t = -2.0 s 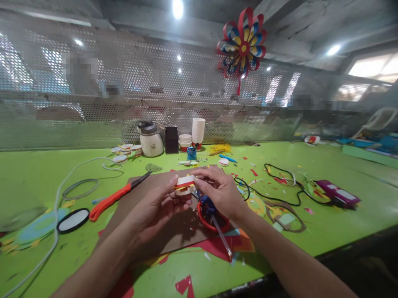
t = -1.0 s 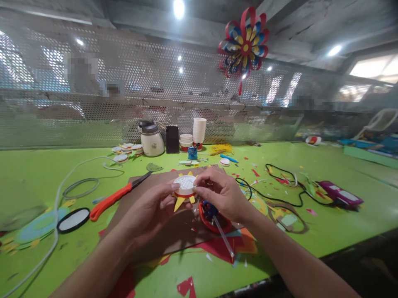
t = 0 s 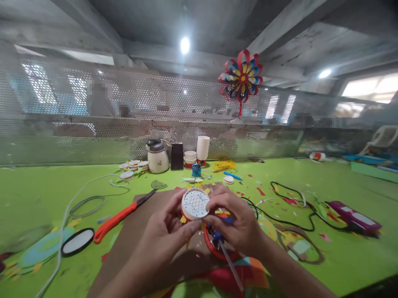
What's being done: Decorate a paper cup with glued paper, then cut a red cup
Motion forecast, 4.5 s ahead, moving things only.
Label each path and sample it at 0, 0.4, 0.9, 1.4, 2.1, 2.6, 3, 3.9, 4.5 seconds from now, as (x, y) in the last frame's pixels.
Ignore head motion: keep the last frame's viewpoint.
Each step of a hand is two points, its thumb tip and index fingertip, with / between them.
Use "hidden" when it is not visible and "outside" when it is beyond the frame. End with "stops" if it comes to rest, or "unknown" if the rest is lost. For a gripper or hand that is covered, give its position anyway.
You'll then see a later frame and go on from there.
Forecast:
left hand: (205, 221)/(196, 190) (206, 225)/(196, 193) (203, 225)/(195, 191) (205, 216)/(197, 193) (195, 210)/(190, 188) (191, 205)/(194, 189) (189, 207)/(194, 190) (191, 203)/(194, 192) (192, 204)/(196, 194)
right hand: (206, 220)/(208, 215) (209, 220)/(208, 216) (208, 225)/(209, 217) (208, 211)/(210, 213) (205, 214)/(208, 213) (206, 214)/(208, 209) (202, 219)/(206, 205) (198, 220)/(199, 195) (198, 219)/(197, 197)

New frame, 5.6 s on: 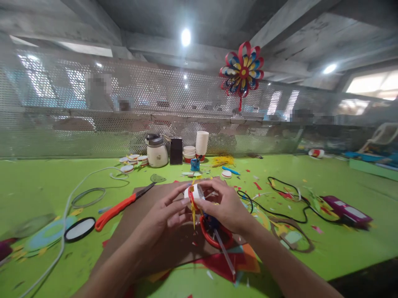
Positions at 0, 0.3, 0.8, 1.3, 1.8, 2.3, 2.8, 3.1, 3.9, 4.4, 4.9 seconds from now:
white paper cup craft with red and yellow paper trim: (193, 196) (193, 198) (192, 202) (193, 203) (194, 204) (195, 205) (196, 205) (196, 205) (194, 205) (192, 204) (192, 196)
left hand: (193, 198)/(195, 184) (194, 194)/(196, 185) (195, 202)/(197, 191) (198, 206)/(200, 193) (198, 206)/(202, 194) (196, 207)/(203, 194) (194, 205)/(201, 194) (194, 204)/(202, 194) (200, 207)/(201, 193) (197, 205)/(193, 190) (193, 201)/(188, 181)
right hand: (195, 202)/(195, 188) (195, 203)/(194, 191) (191, 207)/(193, 196) (192, 209)/(193, 198) (193, 210)/(195, 200) (191, 210)/(195, 202) (193, 211)/(197, 202) (194, 213)/(197, 202) (195, 215)/(197, 203) (197, 214)/(196, 202) (192, 213)/(194, 188)

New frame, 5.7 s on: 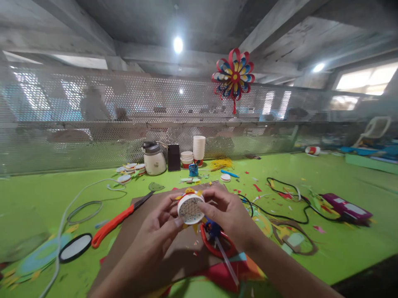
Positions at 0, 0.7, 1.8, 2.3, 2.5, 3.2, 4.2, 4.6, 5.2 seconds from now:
left hand: (188, 216)/(189, 196) (191, 212)/(193, 201) (194, 218)/(192, 210) (196, 219)/(195, 207) (197, 218)/(196, 208) (192, 215)/(196, 211) (193, 215)/(198, 205) stops
right hand: (198, 207)/(195, 202) (197, 203)/(194, 204) (194, 212)/(191, 196) stops

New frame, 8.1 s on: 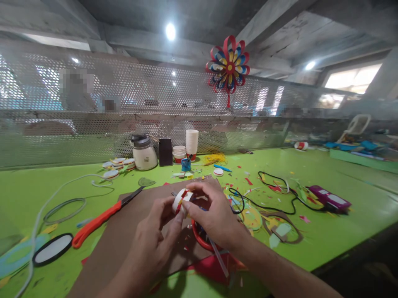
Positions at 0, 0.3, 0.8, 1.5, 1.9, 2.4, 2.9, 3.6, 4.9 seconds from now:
white paper cup craft with red and yellow paper trim: (182, 199) (183, 201) (188, 205) (189, 205) (187, 204) (188, 203) (186, 202) (182, 198) (182, 198)
left hand: (186, 212)/(185, 204) (186, 214)/(181, 202) (189, 215)/(186, 200) (179, 204)/(185, 202) (185, 212)/(188, 203) stops
right hand: (184, 205)/(184, 192) (181, 205)/(184, 192) (189, 202)/(185, 195) (189, 196)/(190, 202) (190, 195)/(190, 201) (191, 194)/(191, 201) (189, 200)/(186, 183) (181, 208)/(184, 191) (181, 208)/(188, 183)

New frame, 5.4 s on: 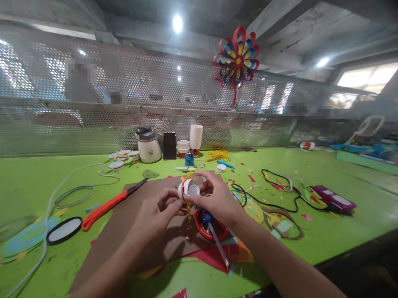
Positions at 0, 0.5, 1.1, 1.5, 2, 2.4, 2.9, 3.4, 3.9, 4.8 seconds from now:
white paper cup craft with red and yellow paper trim: (188, 190) (190, 193) (187, 191) (188, 192) (187, 193) (187, 192) (186, 193) (187, 193) (188, 198) (185, 199)
left hand: (186, 199)/(188, 199) (188, 194)/(187, 199) (180, 200)/(185, 188) (179, 202)/(186, 186) (180, 203)/(184, 186) (185, 200)/(189, 186) (184, 196)/(189, 187) (185, 194)/(189, 185) (184, 192)/(189, 187) (182, 191)/(188, 191)
right hand: (185, 197)/(194, 174) (185, 203)/(192, 176) (192, 197)/(187, 186) (194, 200)/(188, 192) (197, 203)/(189, 189) (197, 202)/(189, 191) (194, 200)/(185, 193) (194, 200)/(186, 191) (194, 194)/(190, 193) (190, 191)/(192, 195)

